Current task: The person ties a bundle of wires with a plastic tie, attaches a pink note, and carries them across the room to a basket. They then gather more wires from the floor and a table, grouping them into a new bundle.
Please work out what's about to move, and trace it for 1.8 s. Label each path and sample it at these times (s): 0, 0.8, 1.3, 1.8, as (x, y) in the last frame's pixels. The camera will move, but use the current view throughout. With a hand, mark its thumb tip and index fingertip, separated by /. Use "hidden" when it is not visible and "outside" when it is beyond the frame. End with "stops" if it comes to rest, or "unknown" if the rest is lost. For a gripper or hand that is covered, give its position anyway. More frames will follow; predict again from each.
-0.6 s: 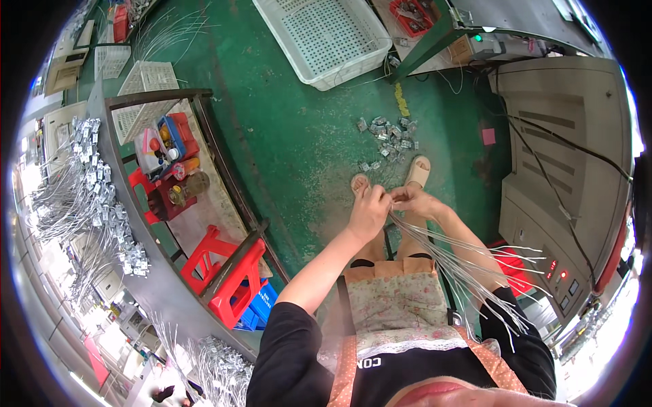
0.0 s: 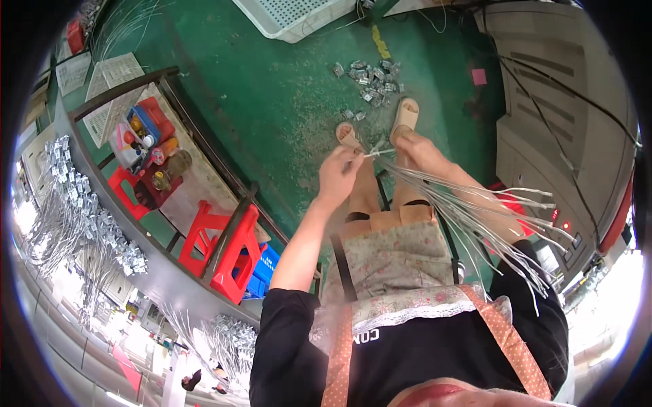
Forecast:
bundle of grey wires: (453, 203) (431, 225) stops
white plastic tie: (378, 154) (356, 127) (366, 150) (361, 166)
right hand: (404, 147)/(401, 145) (363, 151)/(363, 147) (376, 156)/(378, 150) (369, 155)/(364, 151)

